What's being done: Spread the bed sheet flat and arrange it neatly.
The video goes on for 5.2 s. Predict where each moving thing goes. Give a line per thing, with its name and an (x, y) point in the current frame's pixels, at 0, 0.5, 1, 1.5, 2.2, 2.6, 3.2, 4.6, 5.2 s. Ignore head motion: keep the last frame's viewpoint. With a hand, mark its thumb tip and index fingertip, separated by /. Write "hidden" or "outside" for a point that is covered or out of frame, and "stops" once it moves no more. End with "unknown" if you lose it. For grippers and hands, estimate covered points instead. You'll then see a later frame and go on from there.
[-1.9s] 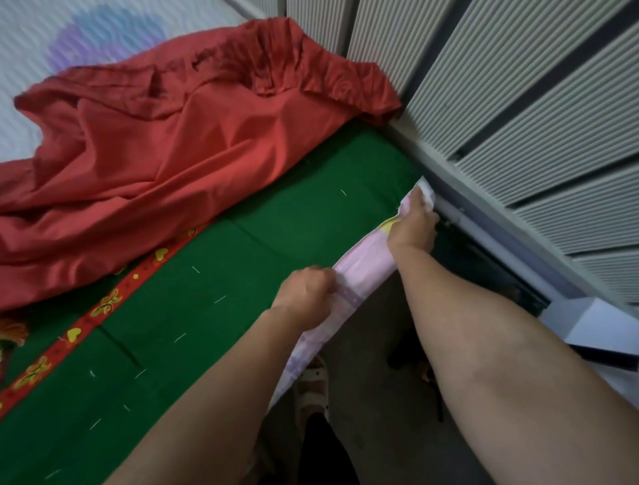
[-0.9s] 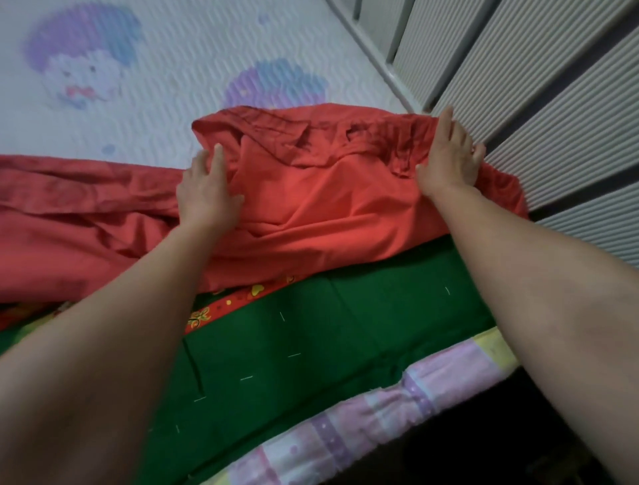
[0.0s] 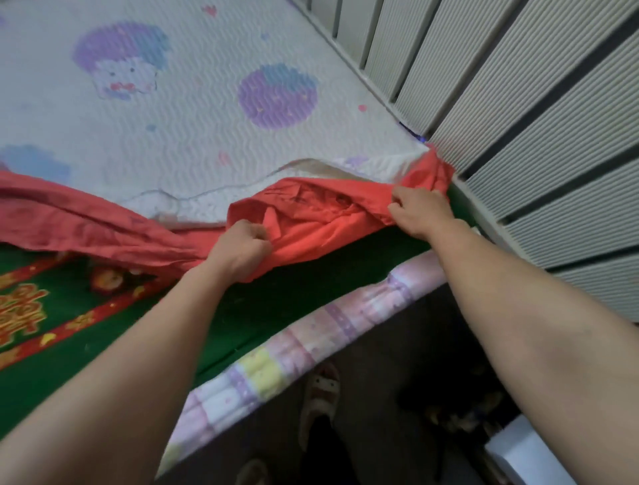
red bed sheet: (285, 225) (226, 277) (246, 272) (302, 252) (282, 274) (279, 270) (267, 273) stops
left hand: (267, 251)/(262, 254) (286, 315)/(281, 282) (328, 313)/(320, 316) (377, 333)/(361, 323) (362, 356)/(358, 348) (369, 350)/(363, 342) (359, 289)/(360, 281) (372, 275)/(368, 263) (371, 276)/(368, 263)
right hand: (395, 202)/(394, 202) (403, 286)/(392, 287) (381, 236)/(373, 250) (497, 271)/(536, 259) (457, 268)/(475, 278) (479, 280)/(484, 279) (473, 250)/(490, 254) (487, 226)/(489, 231) (483, 250)/(486, 249)

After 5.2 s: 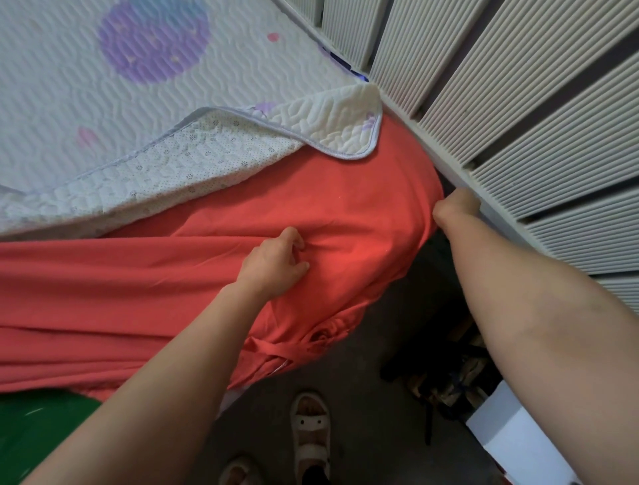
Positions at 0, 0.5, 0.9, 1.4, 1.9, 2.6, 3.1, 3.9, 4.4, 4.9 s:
red bed sheet: (215, 265) (145, 267) (145, 267) (58, 260) (38, 322) (37, 368) (97, 329) (86, 349) (71, 364) (71, 364)
left hand: (306, 263)/(300, 246) (211, 265)/(218, 247) outside outside outside outside outside outside outside (176, 467)/(201, 418)
right hand: (445, 206)/(450, 203) (287, 173)/(276, 169) (1, 327)/outside outside outside outside (168, 483)/(140, 468) (166, 484)/(162, 473) (209, 452)/(215, 440) (297, 374)/(304, 371)

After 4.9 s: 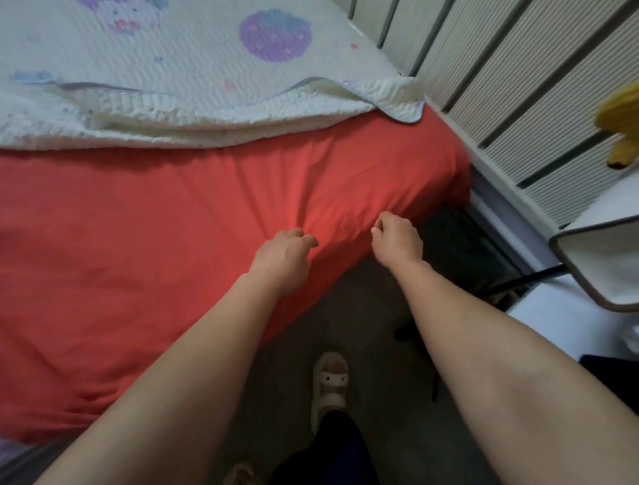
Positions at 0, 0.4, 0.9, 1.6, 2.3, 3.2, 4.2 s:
red bed sheet: (200, 235) (254, 218) (281, 219) (292, 209) (215, 247) (215, 247) outside
left hand: (304, 257)/(316, 238) (370, 207)/(380, 198) (400, 194)/(397, 186) (410, 197)/(408, 185) (391, 204)/(394, 169) (42, 292)/(55, 253) outside
right hand: (376, 224)/(378, 228) (441, 182)/(444, 181) (455, 176)/(454, 173) (487, 171)/(490, 171) (406, 159)/(417, 140) (150, 200)/(152, 192) outside

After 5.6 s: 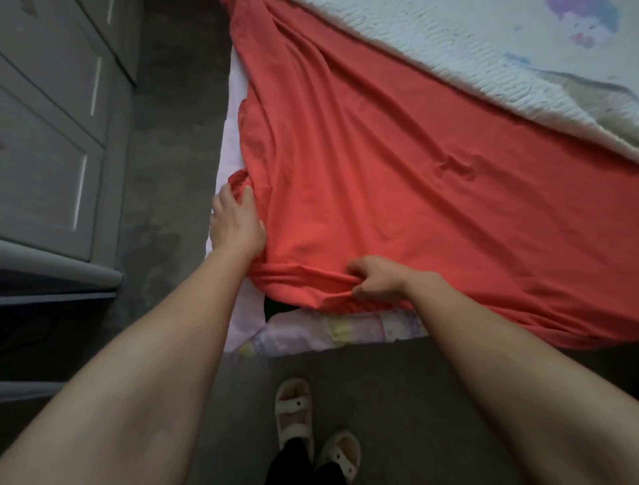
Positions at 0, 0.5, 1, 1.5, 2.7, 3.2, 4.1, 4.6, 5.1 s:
red bed sheet: (399, 190) (387, 216) (327, 269) (313, 294) (305, 306) (304, 314) (322, 334) (317, 348) (386, 271)
left hand: (256, 220)/(245, 188) (188, 270)/(190, 268) (145, 383)/(148, 380) (153, 399)/(134, 398) (120, 426)/(110, 422) (100, 439)/(123, 411) (107, 438)/(97, 426) (141, 427)/(119, 416) (214, 351)/(200, 322)
right hand: (355, 295)/(353, 288) (314, 334)/(302, 336) (277, 406)/(266, 419) (269, 413)/(254, 421) (238, 384)/(220, 368) (240, 374)/(208, 368) (257, 476)/(258, 482) outside (350, 412)/(352, 413)

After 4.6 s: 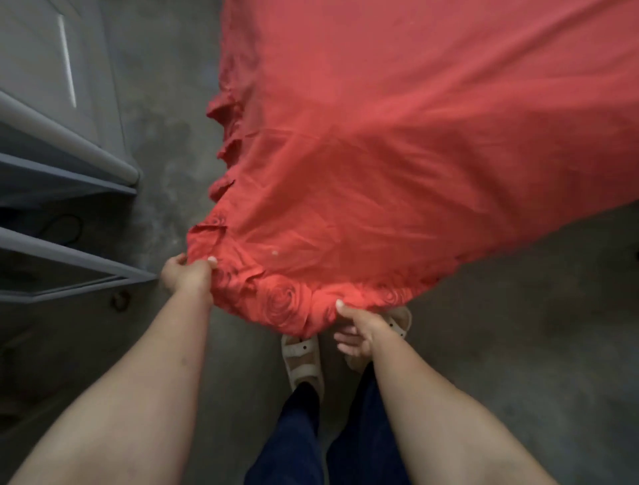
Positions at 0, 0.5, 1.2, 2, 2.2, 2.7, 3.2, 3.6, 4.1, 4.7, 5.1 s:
red bed sheet: (399, 140) outside outside stops
white quilted mat with purple strawberries: outside outside outside outside outside outside outside outside outside (486, 15) (486, 15)
left hand: (215, 257)/(190, 254) (291, 145)/(268, 122) (538, 60)/(544, 14) outside outside outside outside outside outside outside outside
right hand: (331, 306)/(338, 314) (433, 211)/(437, 208) (590, 57)/(600, 21) outside outside outside outside outside outside outside outside

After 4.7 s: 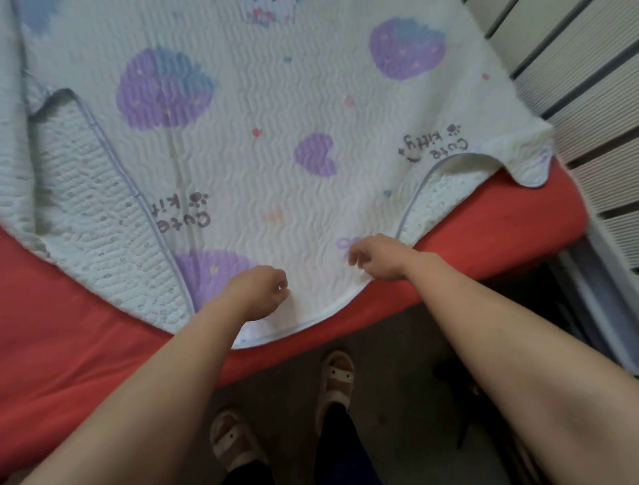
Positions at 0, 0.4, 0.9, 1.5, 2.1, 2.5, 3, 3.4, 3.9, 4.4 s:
white quilted mat with purple strawberries: (260, 155) (260, 155) (376, 134) (397, 147) (397, 146) (409, 150) (422, 146) (411, 149) (279, 147) (279, 147)
left hand: (288, 287)/(283, 287) (402, 225)/(391, 216) (445, 241)/(439, 236) (466, 268)/(467, 259) (485, 263)/(480, 249) (490, 247)/(490, 245) (496, 253)/(490, 249) (494, 255)/(485, 251) (414, 217)/(417, 217) (83, 238)/(102, 234)
right hand: (372, 260)/(352, 264) (492, 186)/(488, 189) (551, 172)/(548, 175) (563, 216)/(562, 225) (573, 198)/(569, 190) (600, 207)/(594, 201) (579, 184)/(601, 168) (542, 200)/(562, 186) (451, 164)/(454, 144) (199, 192)/(203, 188)

